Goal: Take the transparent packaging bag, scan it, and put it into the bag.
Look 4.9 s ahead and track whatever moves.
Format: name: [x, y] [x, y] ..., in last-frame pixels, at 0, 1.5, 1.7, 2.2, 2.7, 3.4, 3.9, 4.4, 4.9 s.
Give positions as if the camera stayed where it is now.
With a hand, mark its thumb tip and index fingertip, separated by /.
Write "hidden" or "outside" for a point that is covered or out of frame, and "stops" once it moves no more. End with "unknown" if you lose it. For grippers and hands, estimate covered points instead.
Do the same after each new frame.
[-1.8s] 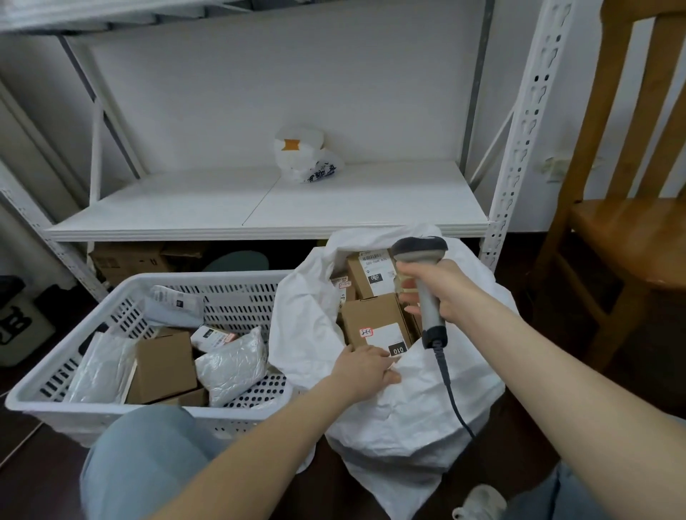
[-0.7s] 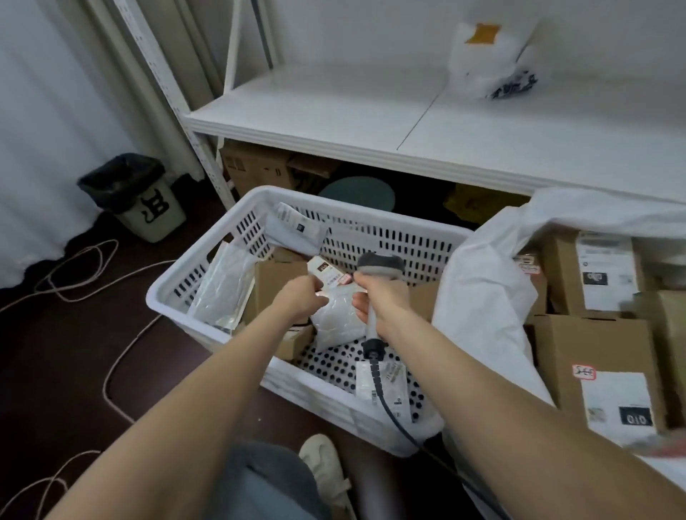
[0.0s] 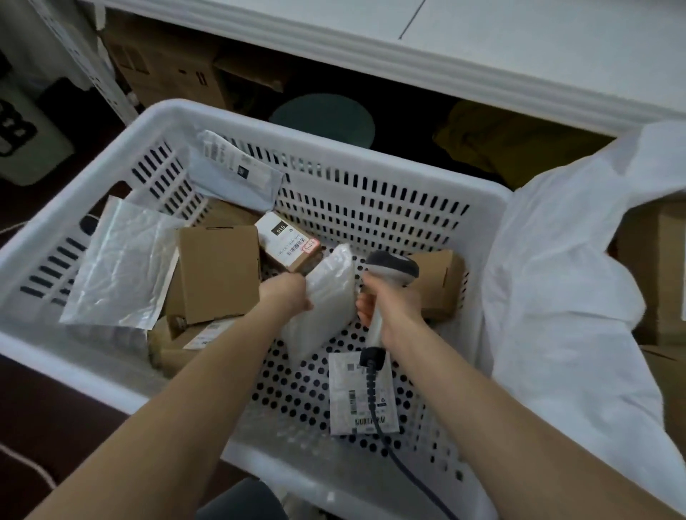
gray corded barcode scanner: [383, 297] outside outside hidden hidden hidden hidden hidden hidden
transparent bag with white contents: [324, 303] [420, 442] [436, 478] [361, 301] [368, 314] [381, 325] outside outside outside
left hand: [310, 304]/[294, 291] [235, 368]/[250, 280] [311, 464]/[299, 415] [262, 389]/[244, 369] [292, 417]/[277, 399] [288, 420]/[267, 404] outside/[540, 229] outside outside
right hand: [359, 279]/[361, 290] outside outside unknown

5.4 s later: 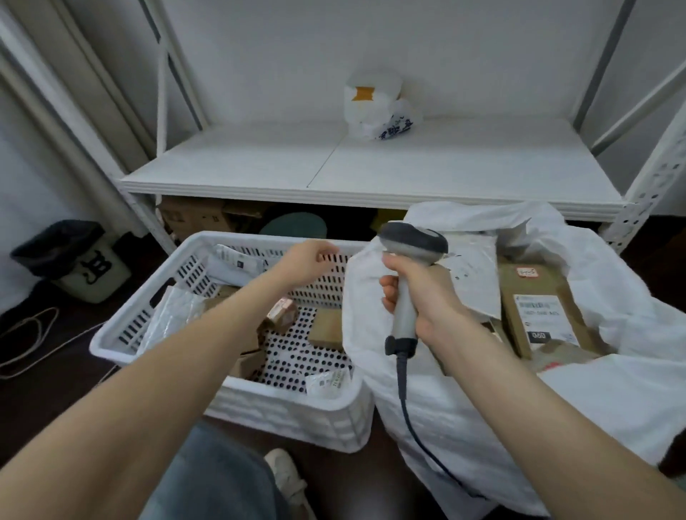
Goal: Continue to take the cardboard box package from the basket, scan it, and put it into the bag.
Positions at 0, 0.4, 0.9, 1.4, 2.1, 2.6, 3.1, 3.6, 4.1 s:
gray corded barcode scanner: [407, 273] [288, 299] [279, 307] [287, 310] [311, 301] [333, 303] [315, 376] [321, 383] [320, 383]
cardboard box labeled 060: [220, 306] [220, 306] [230, 324] [246, 320] [249, 275] [257, 294] [282, 317] [291, 326] [289, 324]
left hand: [332, 261]/[338, 251] [246, 325]/[234, 312] [232, 303]/[207, 290] [240, 316]/[236, 299] [218, 315]/[222, 279] [220, 309]/[227, 316] [262, 353]/[257, 340] [270, 358]/[264, 343] [269, 357]/[263, 341]
right hand: [380, 258]/[381, 266] [264, 293]/[265, 301] [266, 304]/[264, 307] [272, 307]/[273, 311] [276, 283]/[289, 288] [295, 312]/[308, 298] [280, 380]/[284, 392] [288, 394]/[291, 406] [289, 392]/[290, 407]

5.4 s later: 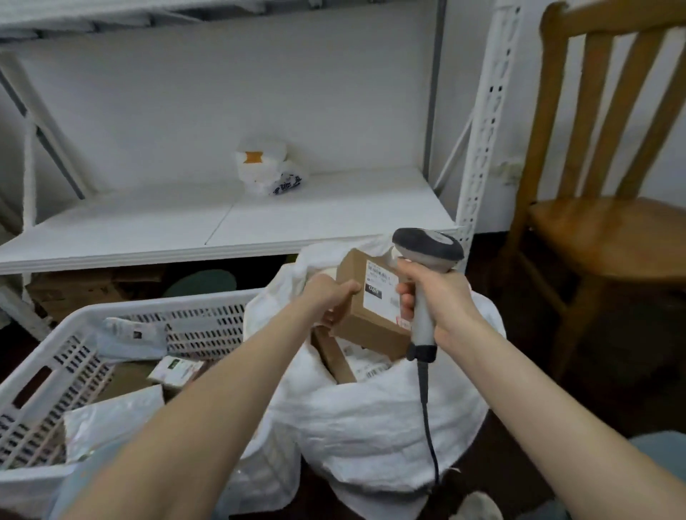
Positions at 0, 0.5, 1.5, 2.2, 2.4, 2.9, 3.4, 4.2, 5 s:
gray corded barcode scanner: [426, 279] [444, 289] [179, 371] [173, 422] [193, 403] [206, 345] [240, 403] [246, 431] [402, 304]
cardboard box labeled 060: [375, 302] [403, 306] hidden hidden hidden hidden [426, 305] stops
cardboard box labeled 010: [141, 450] [141, 450] [141, 450] [147, 459] [158, 435] [164, 347] [168, 343] [176, 343] [360, 322]
left hand: [358, 285]/[346, 300] [399, 317]/[400, 305] [137, 417]/[114, 416] [146, 437]/[121, 455] [150, 426]/[139, 439] [130, 373]/[138, 368] [156, 398]/[148, 385] [164, 400]/[153, 384] [341, 346]/[324, 303]
right hand: [393, 264]/[395, 275] [417, 275]/[422, 287] [155, 371]/[158, 378] [150, 423]/[158, 431] [157, 404]/[183, 408] [181, 363]/[191, 355] [210, 418]/[217, 427] [214, 450]/[220, 462] [373, 295]/[379, 306]

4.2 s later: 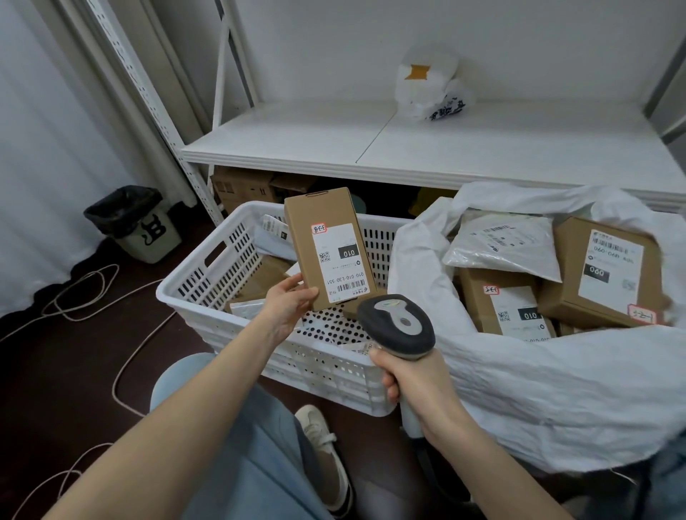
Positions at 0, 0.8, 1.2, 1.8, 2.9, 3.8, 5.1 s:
gray corded barcode scanner: [400, 345] [637, 270] [544, 265] [325, 274] [354, 266] [439, 292] [397, 328]
cardboard box labeled 010: [330, 249] [524, 279] [508, 293] stops
flat white bubble mailer: [249, 309] [249, 309] [249, 309] [276, 311] [304, 255] [367, 285] [357, 288]
left hand: [317, 294]/[307, 278] [497, 298]/[486, 247] [456, 258]/[465, 239] [279, 300]/[275, 286] [290, 248]/[289, 245] [347, 280]/[352, 278] [342, 291]/[343, 303]
right hand: [368, 351]/[374, 363] [590, 249]/[599, 264] [509, 249]/[510, 259] [308, 269]/[309, 274] [332, 257]/[341, 261] [408, 289]/[411, 298] [364, 329]/[368, 344]

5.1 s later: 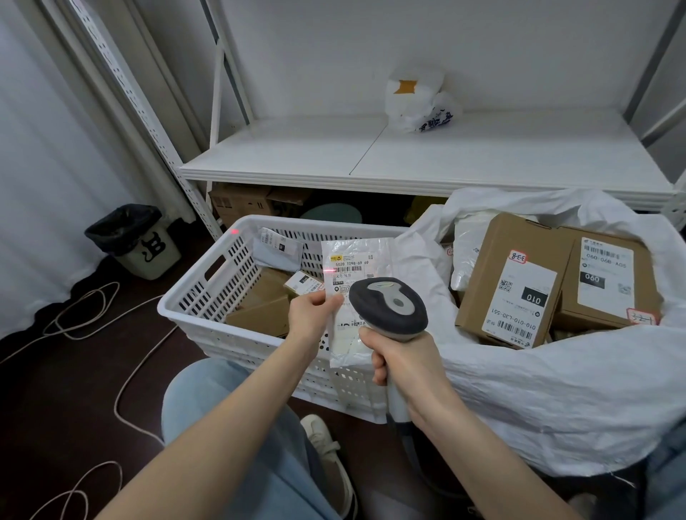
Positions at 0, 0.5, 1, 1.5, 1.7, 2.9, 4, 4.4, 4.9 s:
gray corded barcode scanner: [391, 330] [419, 276] [628, 236] outside outside outside [632, 197] [673, 165] [684, 156]
large white woven sack: [547, 359] [547, 359] [547, 359] [547, 359] [547, 359] [587, 399] [541, 305] [541, 296] [537, 275]
flat white bubble mailer: [354, 295] [348, 235] [487, 248] [557, 274] [593, 298] hidden [543, 310] stops
left hand: [339, 298]/[340, 309] [325, 233]/[332, 235] [474, 248]/[475, 252] [532, 248]/[530, 230] [553, 286]/[560, 249] [583, 256]/[565, 275] [497, 211]/[484, 215] [503, 215]/[478, 216] [510, 140]/[485, 127]
right hand: [360, 333]/[364, 346] [385, 271]/[389, 281] [586, 214]/[596, 229] [674, 212]/[678, 225] outside outside [618, 220]/[627, 215] [646, 188]/[653, 186] [649, 177]/[667, 172]

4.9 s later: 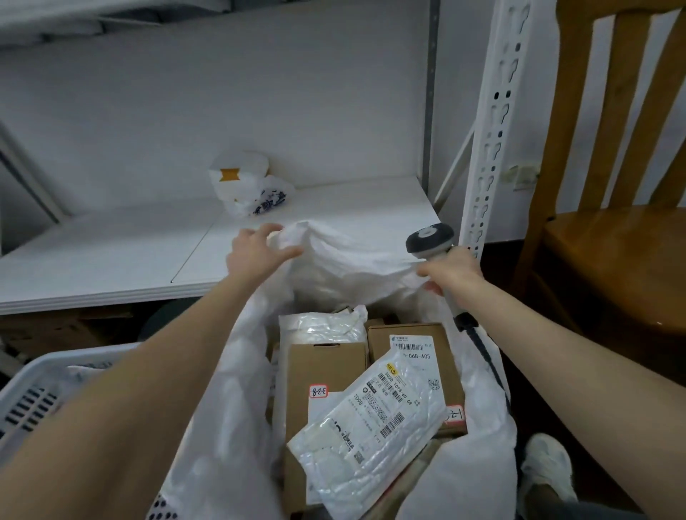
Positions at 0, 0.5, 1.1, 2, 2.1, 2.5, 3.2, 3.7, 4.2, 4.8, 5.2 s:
gray corded barcode scanner: [435, 252] [453, 296] [533, 385] [516, 291] [509, 300] [424, 334] [400, 312] [403, 337] [406, 336] [388, 346] [369, 374]
large white woven sack: [348, 397] [353, 435] [371, 499] [359, 455] [360, 465] [359, 473] [358, 439] stops
cardboard box labeled 010: [322, 391] [322, 391] [322, 391] [322, 391] [322, 391] [322, 391] [347, 343] [282, 375] [282, 375] [281, 367] [279, 374]
flat white bubble mailer: [368, 427] [368, 427] [368, 427] [368, 427] [368, 427] [368, 427] [368, 427] [358, 374] [367, 390] [354, 398] [354, 398]
left hand: [302, 247]/[281, 232] [221, 264]/[196, 271] [258, 381]/[225, 389] [173, 349]/[182, 367] [175, 354]/[179, 363] [281, 414]/[252, 405] [384, 382]/[382, 330] [347, 422]/[335, 354] [380, 399]/[348, 373] [323, 393]/[315, 345] [289, 404]/[280, 356]
right hand: [417, 272]/[428, 266] [436, 319]/[454, 314] [501, 412]/[529, 407] [498, 311]/[515, 308] [488, 325]/[507, 322] [367, 325]/[388, 332] [362, 294]/[381, 305] [367, 319]/[385, 322] [374, 318]/[391, 323] [354, 325]/[361, 338] [323, 353]/[335, 360]

